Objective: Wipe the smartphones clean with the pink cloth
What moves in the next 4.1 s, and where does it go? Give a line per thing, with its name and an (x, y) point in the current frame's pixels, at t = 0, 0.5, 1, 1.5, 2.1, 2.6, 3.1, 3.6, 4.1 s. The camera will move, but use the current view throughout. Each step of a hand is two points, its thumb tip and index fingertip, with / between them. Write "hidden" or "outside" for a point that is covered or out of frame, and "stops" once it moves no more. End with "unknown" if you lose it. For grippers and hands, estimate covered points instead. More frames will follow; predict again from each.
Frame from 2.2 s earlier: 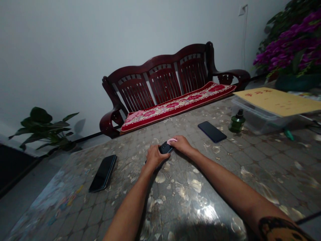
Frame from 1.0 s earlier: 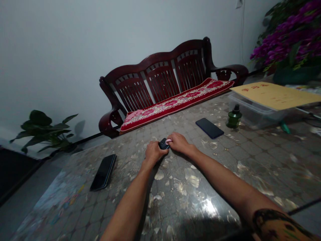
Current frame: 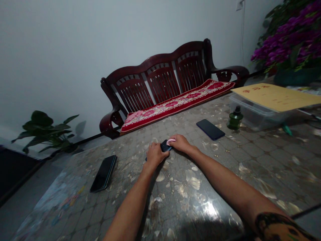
dark blue-grey smartphone: (162, 148) (163, 149) (163, 151) (162, 154) (165, 152) (165, 151) (164, 150) (164, 151) (164, 155)
left hand: (167, 152)/(161, 147) (165, 156)/(162, 148) (160, 165)/(160, 148) (153, 160)/(159, 144) (162, 168)/(162, 153) (163, 169)/(163, 149) (159, 163)/(161, 148) (163, 168)/(162, 150) (167, 170)/(162, 156)
right hand: (169, 144)/(169, 144) (171, 138)/(169, 138) (170, 140)/(170, 141) (170, 140)/(169, 140) (169, 140)/(169, 141) (169, 139)/(169, 140) (170, 137)/(170, 138) (171, 142)/(171, 143) (170, 143)/(170, 144)

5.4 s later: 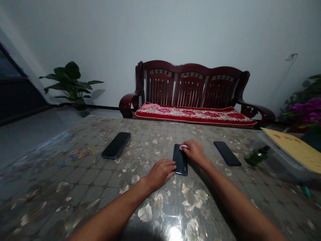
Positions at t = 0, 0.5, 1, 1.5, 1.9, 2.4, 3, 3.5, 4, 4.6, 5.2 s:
small pink cloth: (184, 147) (184, 145) (184, 146) (177, 149) (176, 153) (177, 157) (181, 154) (183, 156) (182, 153) (184, 162) (183, 158)
right hand: (183, 148)/(182, 148) (183, 147)/(183, 148) (184, 148)/(183, 149) (177, 149)/(178, 150) (176, 152)/(177, 153) (177, 157)/(176, 158) (181, 154)/(180, 155) (183, 155)/(183, 157) (182, 153)/(181, 154) (184, 161)/(183, 163) (183, 158)/(182, 160)

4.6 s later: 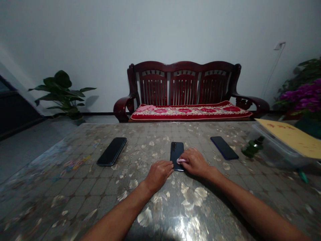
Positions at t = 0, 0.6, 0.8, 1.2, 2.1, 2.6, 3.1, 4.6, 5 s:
dark blue-grey smartphone: (177, 156) (177, 156) (177, 156) (177, 156) (177, 156) (179, 153) (176, 152) (168, 144) (170, 151)
small pink cloth: (181, 161) (180, 157) (177, 149) (176, 154) (179, 160) (180, 142) (179, 141) (178, 141) (176, 142)
left hand: (173, 170)/(173, 168) (173, 169)/(173, 168) (173, 168)/(173, 168) (172, 168)/(172, 168) (171, 167)/(171, 167) (186, 166)/(176, 155) (176, 164)/(175, 151) (165, 151)/(165, 151) (166, 151)/(166, 154)
right hand: (181, 160)/(181, 162) (180, 157)/(179, 159) (177, 150)/(177, 152) (176, 155)/(176, 156) (179, 159)/(179, 161) (179, 142)/(180, 144) (179, 142)/(179, 143) (177, 142)/(174, 142) (175, 143)/(173, 143)

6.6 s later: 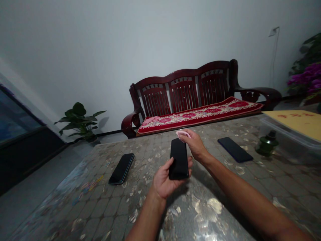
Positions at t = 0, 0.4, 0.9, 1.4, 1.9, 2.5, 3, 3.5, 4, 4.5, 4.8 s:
dark blue-grey smartphone: (179, 159) (173, 160) (165, 147) (158, 146) (161, 150) (160, 152) (159, 151) (158, 151) (157, 146) (160, 147) (162, 148)
small pink cloth: (183, 135) (177, 136) (176, 143) (164, 153) (163, 154) (162, 155) (165, 152) (167, 150) (165, 155) (166, 156) (175, 151)
left hand: (175, 158)/(184, 156) (167, 154)/(179, 151) (160, 144)/(168, 143) (153, 142)/(162, 139) (154, 145)/(161, 142) (154, 145)/(164, 143) unknown
right hand: (178, 135)/(178, 135) (173, 137)/(173, 137) (174, 142)/(173, 144) (166, 153)/(164, 154) (165, 154)/(161, 154) (163, 156)/(161, 155) (165, 155)/(162, 154) (166, 153)/(164, 153) (167, 154)/(164, 155) (168, 156)/(165, 156) (175, 150)/(172, 152)

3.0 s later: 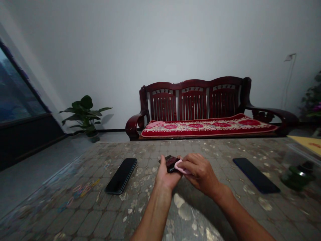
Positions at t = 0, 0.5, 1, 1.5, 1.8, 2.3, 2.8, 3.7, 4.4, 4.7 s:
dark blue-grey smartphone: (169, 162) (169, 161) (168, 156) (170, 157) (171, 158) (179, 170) (183, 178) (178, 179) (180, 174) (182, 174)
small pink cloth: (181, 167) (182, 164) (180, 169) (181, 171) (190, 166) (207, 154) (206, 157) (198, 161) stops
right hand: (180, 170)/(177, 167) (181, 168)/(178, 167) (182, 169)/(178, 170) (184, 172)/(179, 171) (190, 165)/(187, 167) (202, 153)/(202, 155) (203, 156)/(201, 156) (196, 162)/(195, 163) stops

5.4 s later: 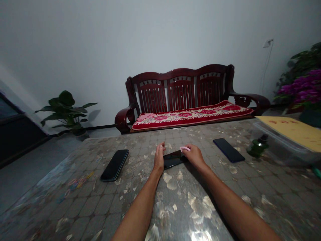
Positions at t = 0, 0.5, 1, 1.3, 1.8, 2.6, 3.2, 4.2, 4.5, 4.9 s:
small pink cloth: (185, 149) (184, 150) (184, 151) (180, 152) (180, 152) (177, 152) (166, 156) (167, 158) (169, 161) (176, 161)
left hand: (160, 145)/(164, 143) (162, 150)/(160, 145) (166, 168)/(165, 160) (165, 169)/(165, 162) (165, 169)/(164, 161) (165, 169)/(163, 159) (164, 168)/(161, 154) stops

